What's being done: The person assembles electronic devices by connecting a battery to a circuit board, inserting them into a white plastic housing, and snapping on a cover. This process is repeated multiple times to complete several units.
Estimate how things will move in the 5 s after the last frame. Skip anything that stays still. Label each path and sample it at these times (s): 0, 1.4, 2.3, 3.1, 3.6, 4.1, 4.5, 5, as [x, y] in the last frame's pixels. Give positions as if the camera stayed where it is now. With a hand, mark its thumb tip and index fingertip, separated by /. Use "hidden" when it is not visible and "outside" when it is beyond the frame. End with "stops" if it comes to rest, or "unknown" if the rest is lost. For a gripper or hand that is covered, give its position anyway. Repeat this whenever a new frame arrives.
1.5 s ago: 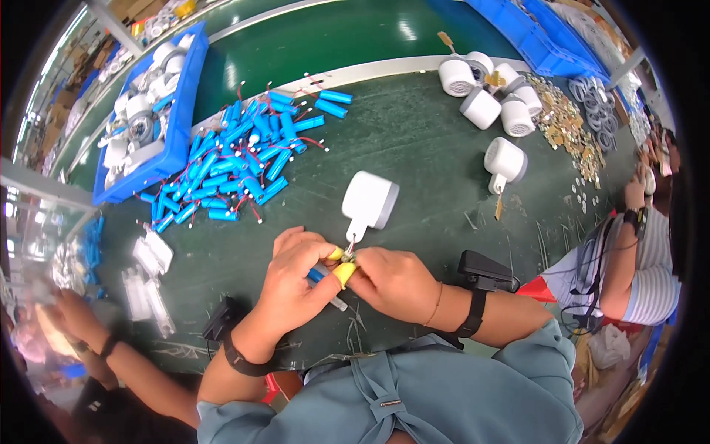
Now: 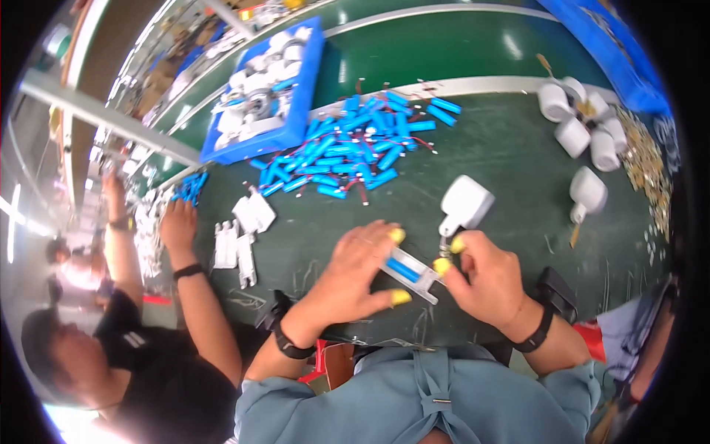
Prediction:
white fan head with circuit board: [466, 203] [186, 195] hidden hidden hidden hidden hidden hidden
white fan head with circuit board: [588, 191] [588, 191] [588, 191] [588, 191] [588, 191] [585, 190] [585, 192] [540, 186]
white housing with blue battery: [408, 273] [203, 209] [220, 202] hidden hidden hidden hidden hidden
white plastic housing: [261, 209] [261, 209] [413, 236] [435, 200] stops
white plastic housing: [246, 215] [246, 215] [386, 281] [449, 234] stops
blue battery with wires: hidden hidden hidden hidden hidden [409, 163] [414, 173] [387, 217]
left hand: [393, 284]/[401, 237] [181, 209]/[172, 203] [341, 277]/[360, 255] [371, 188]/[378, 167] [409, 160]/[415, 151] [378, 182]/[381, 171] [368, 199]/[377, 184] [352, 211]/[355, 204]
right hand: [446, 268]/[457, 249] [466, 247]/[463, 235] [452, 271]/[440, 254] [433, 273]/[434, 261] [449, 271]/[451, 261] [561, 242]/[563, 239] [560, 239]/[553, 239] [509, 213]/[499, 224]

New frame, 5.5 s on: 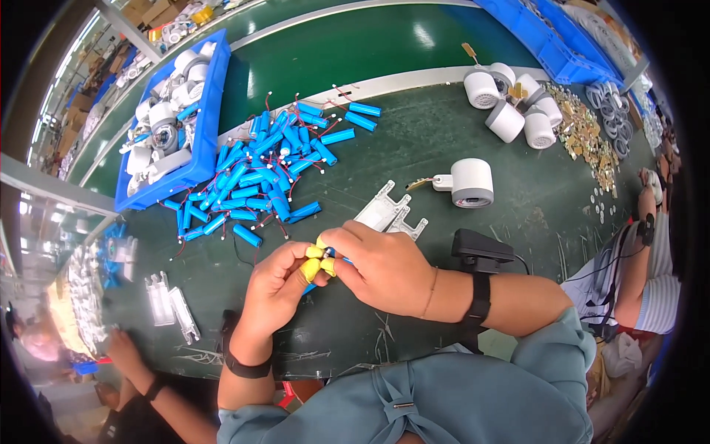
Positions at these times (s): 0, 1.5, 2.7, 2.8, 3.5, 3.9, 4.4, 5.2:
white fan head with circuit board: [472, 182] [467, 184] [459, 238] [456, 240] [451, 248] [455, 246] [462, 243] [470, 247]
blue battery with wires: [309, 287] hidden hidden hidden hidden hidden [374, 318] [390, 307]
left hand: [312, 265]/[316, 252] [314, 271]/[317, 257] [393, 303]/[399, 287] [396, 307]/[399, 292] [399, 318]/[406, 304] [391, 313]/[404, 300] [401, 315]/[410, 296] [387, 301]/[395, 284]
right hand: [340, 265]/[330, 242] [430, 190]/[410, 196] [420, 299]/[410, 297] [420, 303]/[412, 298] [426, 314]/[421, 303] [424, 317]/[423, 298] [414, 323]/[423, 286] [397, 317]/[405, 293]

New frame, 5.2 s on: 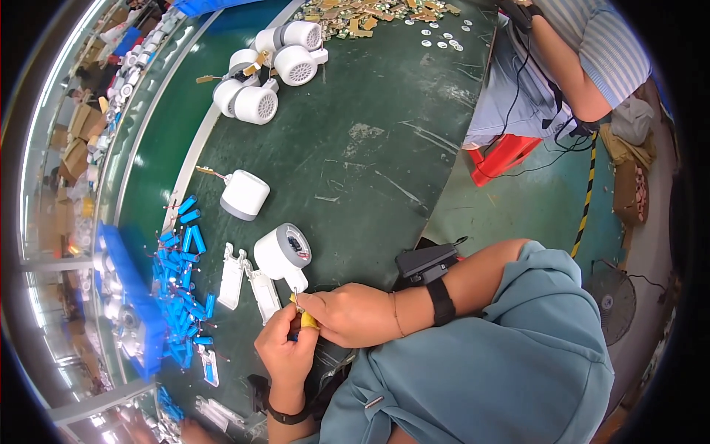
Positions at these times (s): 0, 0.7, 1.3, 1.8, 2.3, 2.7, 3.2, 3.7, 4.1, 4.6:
white fan head with circuit board: [283, 250] [255, 259] [245, 276] [241, 282] [258, 262] [231, 340] [167, 411] [161, 418] hidden hidden
white fan head with circuit board: [244, 194] [244, 194] [244, 194] [244, 194] [244, 194] [244, 194] [244, 194] [244, 194] [270, 175] [274, 217]
white plastic housing: [265, 294] [266, 286] [297, 331] [296, 336] [284, 338] [275, 367] [179, 421] [166, 419] [166, 419] hidden
blue battery with wires: [303, 324] [300, 311] [300, 321] [295, 336] [284, 338] [218, 394] [180, 423] [173, 423] [165, 424] hidden
left hand: [304, 318]/[298, 302] [272, 318]/[244, 303] [308, 351]/[265, 329] [312, 351]/[270, 328] [339, 305]/[304, 275] [246, 360]/[241, 340] [167, 422]/[162, 419] [224, 366]/[218, 348] [241, 361]/[234, 346] [243, 359]/[236, 347]
right hand: [318, 325]/[305, 304] [336, 304]/[326, 280] [321, 311]/[296, 311] [312, 328]/[287, 326] [323, 210]/[307, 193] [324, 227]/[301, 221] [322, 247]/[299, 248] [315, 245]/[294, 241] [222, 157]/[217, 139] [309, 252]/[295, 249]

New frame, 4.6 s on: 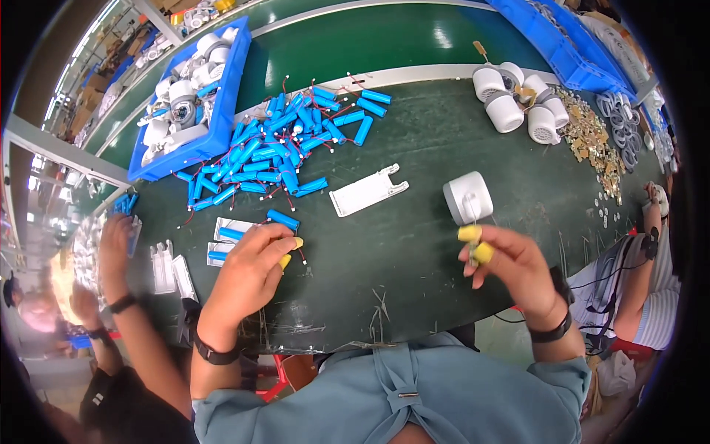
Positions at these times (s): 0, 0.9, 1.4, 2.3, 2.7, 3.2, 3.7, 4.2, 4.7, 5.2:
white fan head with circuit board: [468, 198] [443, 216] [440, 219] [432, 224] [430, 223] [425, 222] [418, 220] [432, 231] [469, 254] [472, 250]
white plastic housing: [366, 192] [366, 192] [366, 192] [366, 192] [366, 192] [366, 192] [366, 192] [366, 192] [372, 197] [353, 239]
blue battery with wires: [283, 220] [348, 267] [383, 291] [381, 303] hidden hidden hidden hidden [366, 308] [363, 312]
left hand: [282, 262]/[293, 246] [390, 294]/[399, 271] [390, 291]/[397, 272] [389, 292]/[397, 278] [387, 290]/[394, 277] [392, 288]/[397, 268] [389, 284]/[397, 265] [395, 300]/[403, 281] [345, 233]/[343, 192] [323, 270]/[321, 223]
right hand: [482, 250]/[462, 234] [419, 287]/[409, 277] [420, 290]/[410, 277] [413, 289]/[413, 277] [408, 292]/[411, 275] [400, 295]/[406, 279] [392, 296]/[402, 277] [438, 255]/[451, 204] [494, 279]/[496, 233] [390, 318]/[375, 302]

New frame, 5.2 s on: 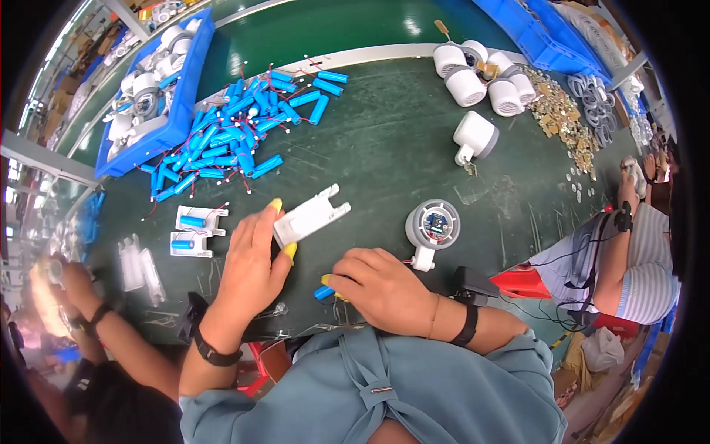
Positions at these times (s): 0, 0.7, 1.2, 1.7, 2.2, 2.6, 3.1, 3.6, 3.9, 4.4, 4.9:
white fan head with circuit board: [433, 224] [433, 224] [433, 224] [430, 223] [115, 194] [90, 203] [90, 203] [90, 203] [90, 203] hidden hidden
white fan head with circuit board: [476, 134] [476, 134] [476, 134] [476, 134] [476, 134] [476, 134] [476, 134] [459, 149] [394, 189] stops
white plastic housing: [308, 216] [323, 278] [322, 273] [321, 268] [103, 238] [104, 221] [104, 221] [104, 221] [104, 221] hidden hidden
blue battery with wires: [325, 292] [323, 281] [323, 276] [323, 271] [105, 249] [103, 220] hidden hidden hidden hidden hidden
white housing with blue battery: [199, 220] [199, 220] [199, 220] [199, 220] [199, 220] [199, 220] [249, 247] [285, 252] [293, 252] [296, 250] [318, 264]
white housing with blue battery: [190, 244] [190, 244] [190, 244] [190, 244] [190, 244] [190, 244] [249, 282] [282, 295] [257, 289] stops
left hand: [282, 251]/[276, 202] [314, 299]/[304, 246] [374, 289]/[377, 239] [381, 284]/[395, 256] [96, 220]/[96, 208] [189, 236]/[183, 203] [255, 276]/[236, 242] [283, 255]/[294, 224] [293, 243]/[312, 224] [296, 242]/[310, 222] [327, 252]/[334, 236]
right hand: [353, 296]/[335, 280] [353, 286]/[335, 271] [449, 258]/[447, 241] [458, 265]/[457, 248] [445, 266]/[439, 250] [432, 258]/[427, 243] [483, 185]/[467, 187] [443, 196]/[432, 203] [370, 240]/[359, 249] [363, 248]/[351, 251] [360, 255]/[349, 259]

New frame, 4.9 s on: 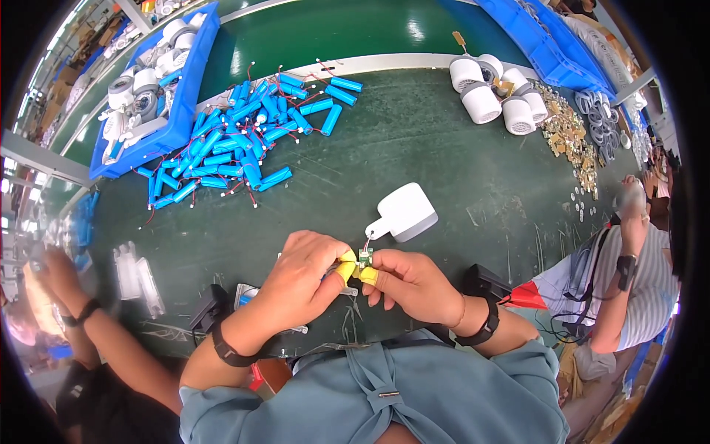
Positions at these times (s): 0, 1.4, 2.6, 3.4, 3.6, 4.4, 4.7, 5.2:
white fan head with circuit board: [406, 212] [407, 215] [391, 215] [407, 218] [413, 218] [185, 208] [141, 241] [89, 292]
white housing with blue battery: [330, 285] [336, 287] [330, 285] [328, 279] [329, 281] [162, 238] [137, 254] [105, 277]
left hand: [337, 272]/[346, 257] [339, 285]/[357, 258] [333, 275]/[336, 258] [248, 288]/[241, 253] [258, 305]/[256, 270] [141, 223]/[151, 214] [96, 231]/[85, 222] [236, 306]/[246, 270]
right hand: [371, 275]/[359, 279] [370, 276]/[369, 264] [342, 287]/[355, 277] [349, 308]/[363, 293] [359, 303]/[371, 291] [445, 175]/[447, 141] [431, 179]/[430, 164] [452, 198]/[441, 197]

